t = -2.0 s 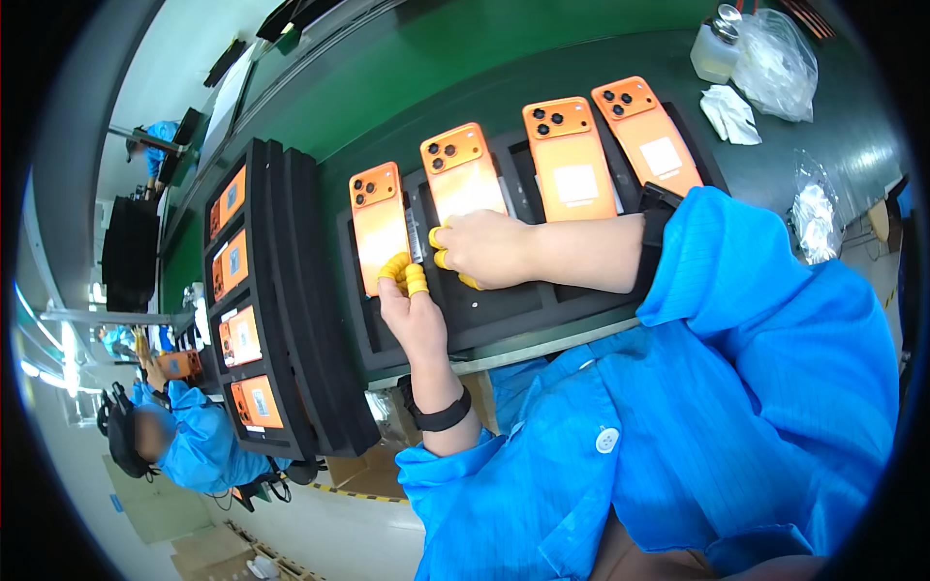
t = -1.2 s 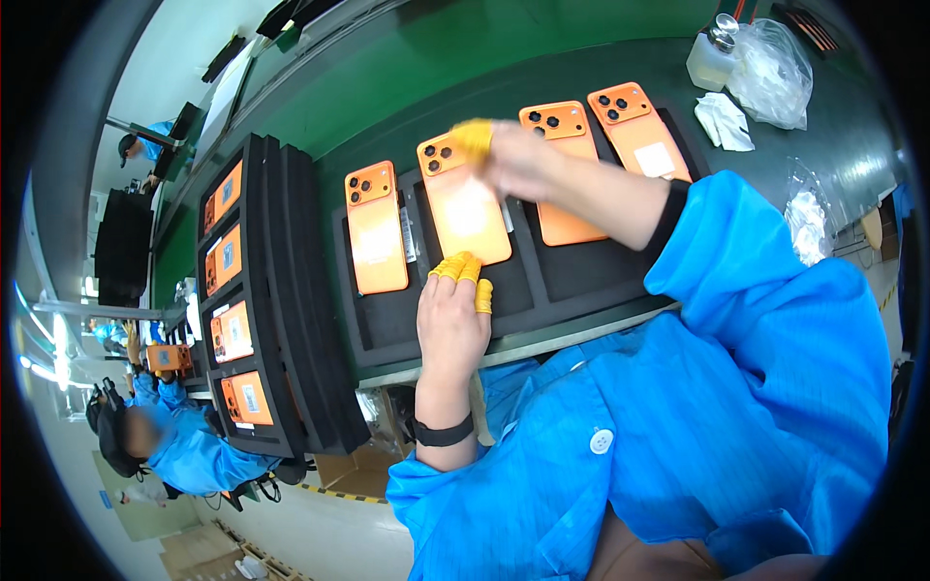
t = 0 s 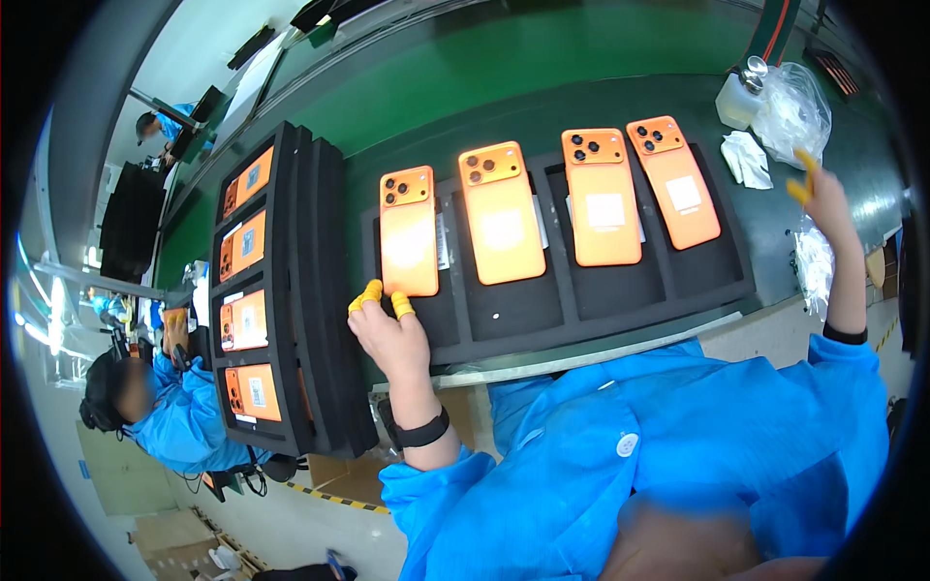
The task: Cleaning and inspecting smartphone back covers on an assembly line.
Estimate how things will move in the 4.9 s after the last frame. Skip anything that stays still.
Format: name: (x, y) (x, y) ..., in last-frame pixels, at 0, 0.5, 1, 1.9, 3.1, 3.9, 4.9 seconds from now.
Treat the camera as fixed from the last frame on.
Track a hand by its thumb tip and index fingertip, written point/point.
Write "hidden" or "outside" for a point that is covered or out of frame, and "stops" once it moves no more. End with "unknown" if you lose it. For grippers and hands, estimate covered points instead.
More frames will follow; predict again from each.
orange smartphone: (602, 196) (602, 196) (602, 196) (602, 196) (602, 196) (601, 189) (576, 192)
clear protective film: hidden hidden (420, 232) (515, 42) hidden hidden hidden
left hand: (395, 297)/(379, 291) (375, 322)/(345, 298) (379, 308)/(361, 290) (434, 300)/(387, 287) (525, 203)/(496, 181) (609, 210)/(561, 187) (594, 265)/(550, 243)
right hand: (796, 189)/(795, 150) (409, 289)/(398, 277) (401, 299)/(400, 290) outside (792, 157)/(784, 134) (684, 175)/(694, 164) (672, 205)/(673, 176)

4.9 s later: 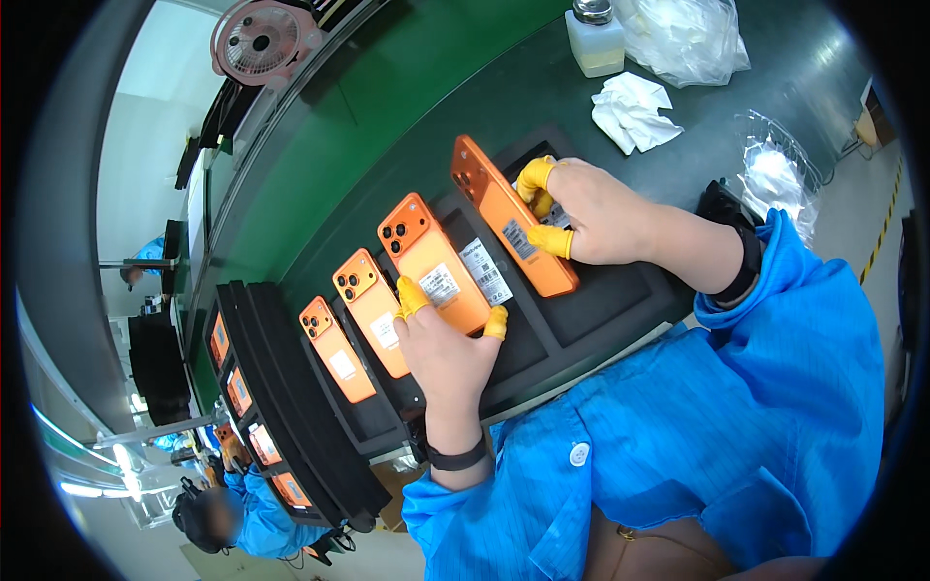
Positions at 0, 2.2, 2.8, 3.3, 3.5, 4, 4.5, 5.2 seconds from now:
orange smartphone: (432, 267) (456, 252) (462, 248) (458, 260) (441, 259) (448, 260) (432, 298) (444, 333)
orange smartphone: (513, 218) (538, 200) (536, 204) (527, 211) (533, 206) (531, 206) (549, 244) (565, 253)
left hand: (492, 314)/(435, 317) (505, 317)/(441, 286) (507, 305)/(454, 304) (444, 277)/(421, 280) (428, 275)/(411, 273) (429, 261)/(423, 267) (435, 324)/(423, 310) (449, 348)/(430, 334)
right hand: (534, 240)/(531, 198) (540, 162)/(527, 155) (570, 201)/(573, 185) (542, 232)/(549, 188) (550, 223)/(558, 183) (541, 199)/(557, 156) (574, 262)/(582, 189) (586, 273)/(591, 216)

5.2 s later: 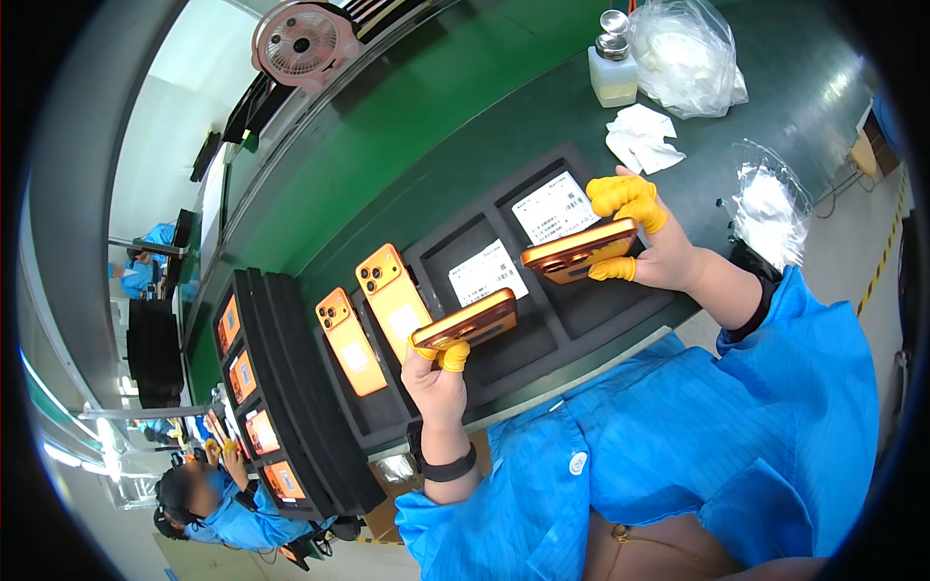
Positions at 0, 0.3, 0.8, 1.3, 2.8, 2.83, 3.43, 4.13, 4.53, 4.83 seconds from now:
orange smartphone: (465, 321) (453, 273) (467, 272) (477, 260) (478, 259) (477, 259) (479, 259) (464, 263) stops
orange smartphone: (580, 250) (546, 204) (534, 215) (543, 208) (558, 184) (557, 184) (548, 204) (532, 216) stops
left hand: (466, 339)/(449, 325) (445, 292)/(436, 284) (444, 287)/(418, 286) (511, 328)/(461, 313) (527, 316)/(460, 280) (529, 315)/(462, 279) (536, 316)/(472, 277) (425, 339)/(383, 335) (383, 364)/(350, 365) (389, 373)/(355, 375)
right hand: (595, 274)/(603, 221) (564, 222)/(571, 160) (547, 221)/(555, 158) (576, 274)/(575, 203) (592, 266)/(586, 206) (593, 265)/(587, 205) (596, 262)/(586, 207) (521, 311)/(508, 261) (445, 355)/(441, 316) (449, 353)/(449, 313)

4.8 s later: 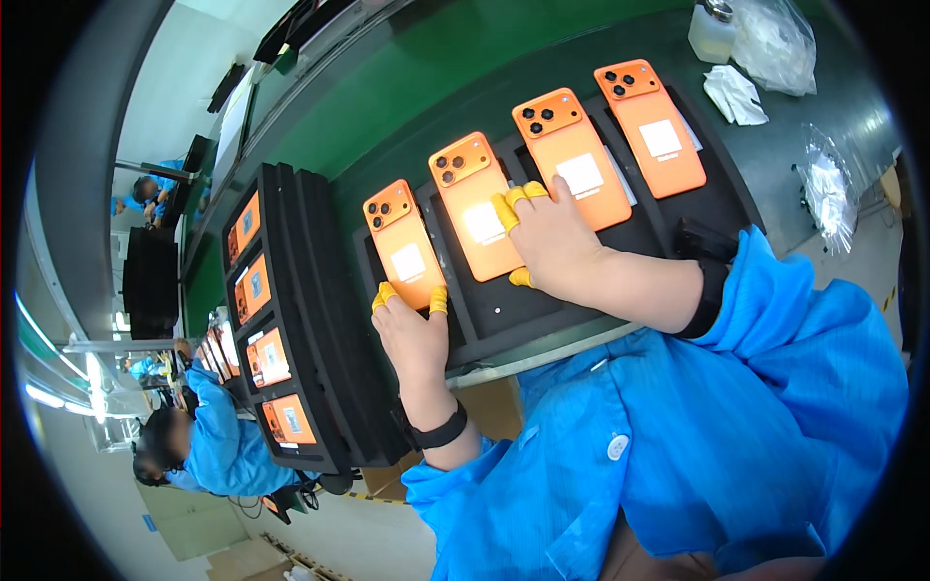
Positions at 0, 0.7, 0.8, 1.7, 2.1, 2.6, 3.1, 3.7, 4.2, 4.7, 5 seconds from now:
orange smartphone: (475, 208) (460, 213) (456, 210) (450, 214) (451, 214) (463, 213) (468, 213) (469, 213) (469, 213) (478, 209) (478, 209)
left hand: (436, 296)/(393, 295) (432, 305)/(394, 299) (417, 309)/(394, 304) (449, 298)/(399, 301) (440, 280)/(394, 296) (392, 288)/(384, 286) (423, 282)/(394, 274) (448, 278)/(403, 265) (432, 281)/(393, 273) (401, 288)/(376, 291) (464, 248)/(430, 232)
right hand: (520, 273)/(526, 228) (509, 261)/(506, 228) (498, 268)/(492, 226) (487, 275)/(482, 248) (490, 267)/(481, 242) (524, 259)/(518, 247) (530, 263)/(531, 252) (516, 273)/(509, 217) (521, 262)/(517, 228) (584, 244)/(569, 201) (740, 86)/(739, 65)

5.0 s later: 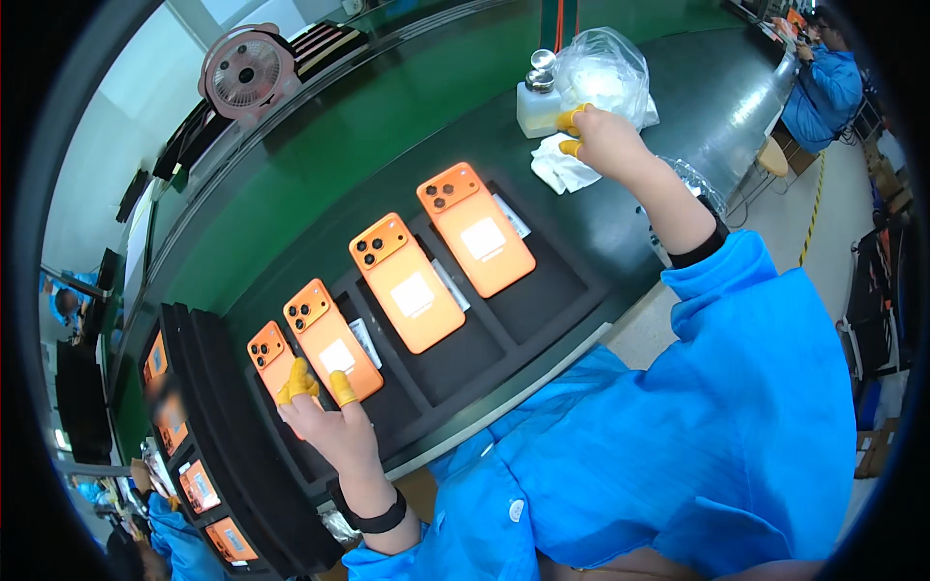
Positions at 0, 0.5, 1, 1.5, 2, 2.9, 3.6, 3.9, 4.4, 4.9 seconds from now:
white cleaning wipe: (561, 166) (551, 166) (537, 153) (561, 128) (556, 142) (468, 263) (502, 234) (558, 168) (522, 198) (487, 273)
left hand: (330, 378)/(298, 369) (408, 334)/(376, 317) (450, 308)/(418, 285) (453, 320)/(425, 298) (457, 320)/(433, 295) (455, 288)/(453, 270) (498, 248)/(472, 235) (527, 192)/(531, 193) (497, 199)/(504, 187) (425, 255)/(432, 246)
right hand: (565, 150)/(563, 128) (572, 146)/(572, 145) (552, 149)/(553, 129) (574, 135)/(568, 118) (579, 148)/(582, 135) (485, 252)/(477, 234) (507, 208)/(502, 199) (587, 139)/(587, 118) (545, 205)/(540, 167) (508, 254)/(473, 247)

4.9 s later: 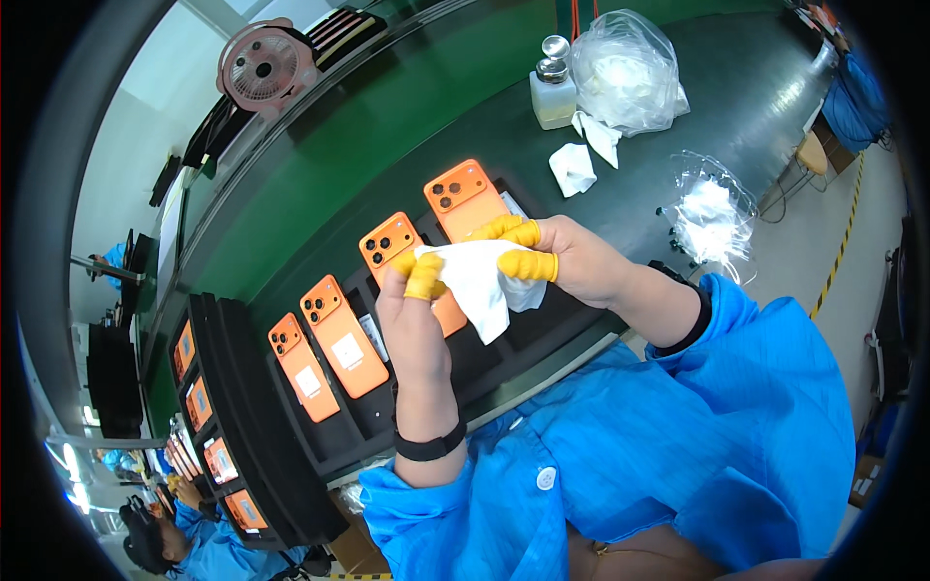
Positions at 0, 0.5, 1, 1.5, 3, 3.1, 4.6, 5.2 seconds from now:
white cleaning wipe: (484, 282) (483, 287) (463, 312) (458, 313) (487, 296) (486, 308) (523, 309) (558, 51)
left hand: (422, 263)/(431, 252) (465, 305)/(455, 288) (417, 315)/(435, 286) (430, 306)/(433, 296) (463, 307)/(467, 297) (458, 309)/(468, 297) (500, 305)/(457, 293) (438, 332)/(404, 324)
right hand: (500, 266)/(469, 256) (479, 256)/(461, 239) (475, 321)/(452, 281) (482, 307)/(480, 274) (536, 224)/(518, 198) (546, 213)/(533, 180) (513, 295)/(496, 277) (559, 59)/(558, 45)

